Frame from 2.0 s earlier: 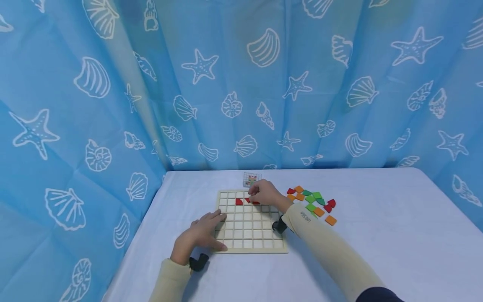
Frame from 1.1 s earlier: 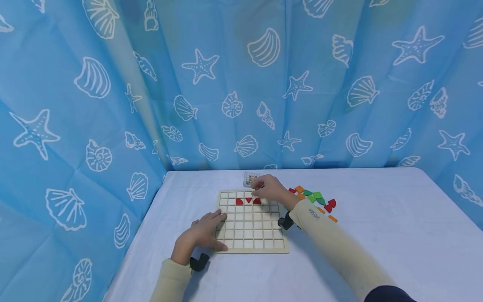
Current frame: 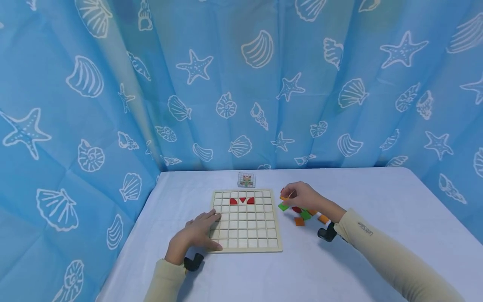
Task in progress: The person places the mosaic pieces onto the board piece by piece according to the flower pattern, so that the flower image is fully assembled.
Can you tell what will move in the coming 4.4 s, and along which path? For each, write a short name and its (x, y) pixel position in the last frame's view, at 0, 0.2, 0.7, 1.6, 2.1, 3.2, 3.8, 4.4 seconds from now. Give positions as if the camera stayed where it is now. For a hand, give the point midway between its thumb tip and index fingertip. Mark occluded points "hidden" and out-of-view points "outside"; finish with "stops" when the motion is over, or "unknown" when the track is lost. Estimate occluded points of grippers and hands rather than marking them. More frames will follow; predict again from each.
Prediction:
orange square tile: (300, 221) (300, 221) (300, 221) (297, 222) (297, 222) (293, 191) (287, 188) (275, 182)
right hand: (284, 198) (288, 203) (295, 219) (295, 221) (295, 221) (289, 188) (285, 186) (276, 181)

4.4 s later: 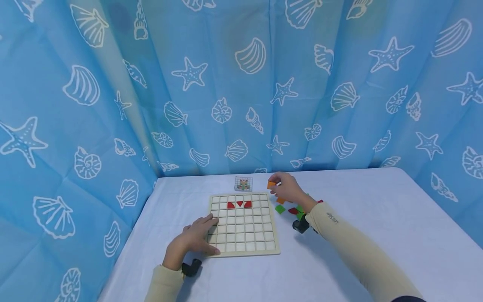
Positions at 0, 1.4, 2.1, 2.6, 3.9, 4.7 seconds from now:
orange square tile: (271, 185) (230, 209) stops
right hand: (272, 183) (235, 205) (235, 207) (235, 207) (242, 204) (270, 199)

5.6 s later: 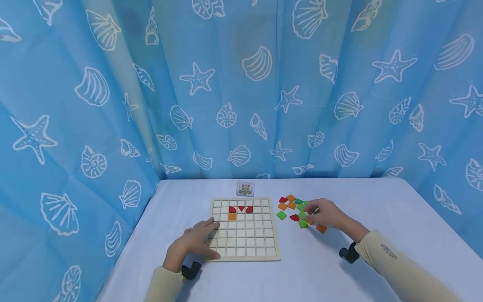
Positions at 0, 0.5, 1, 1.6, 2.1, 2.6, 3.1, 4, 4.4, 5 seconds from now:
orange square tile: (321, 228) (321, 228) (321, 228) (320, 227) (322, 226) (322, 226) (323, 226) (322, 215) (308, 194) (286, 176)
right hand: (305, 212) (314, 218) (316, 222) (317, 226) (319, 225) (320, 225) (321, 225) (320, 215) (306, 195) (285, 175)

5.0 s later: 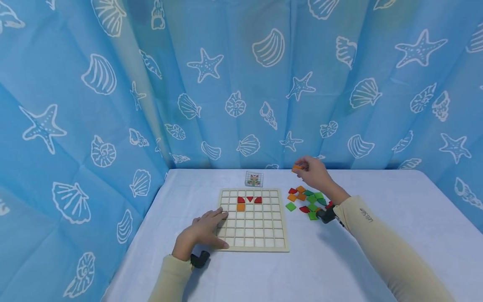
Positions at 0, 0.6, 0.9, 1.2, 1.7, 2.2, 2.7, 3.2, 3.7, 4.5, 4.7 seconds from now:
orange square tile: (297, 169) (269, 175) (259, 184) (255, 192) (251, 203) (249, 206) stops
right hand: (296, 167) (272, 172) (262, 182) (257, 190) (255, 200) (253, 202) (252, 206) (253, 205) (260, 201) (286, 190) (293, 191)

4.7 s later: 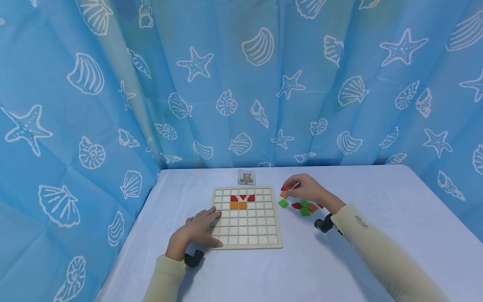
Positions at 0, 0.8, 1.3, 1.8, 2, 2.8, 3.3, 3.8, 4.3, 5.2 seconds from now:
orange square tile: (312, 208) (312, 208) (312, 208) (311, 207) (311, 207) (312, 208) (312, 207) (315, 206) (313, 194) (292, 184)
right hand: (285, 189) (307, 197) (310, 203) (308, 204) (308, 204) (309, 206) (309, 207) (312, 206) (310, 195) (291, 182)

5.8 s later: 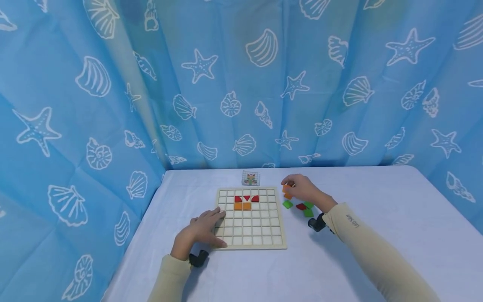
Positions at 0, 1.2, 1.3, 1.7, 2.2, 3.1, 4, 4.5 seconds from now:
orange square tile: (286, 189) (257, 202) (256, 203) (255, 204) (255, 205) hidden (255, 206) (255, 206)
right hand: (286, 185) (259, 197) (259, 198) (258, 199) (258, 202) (243, 199) (249, 196) (273, 186)

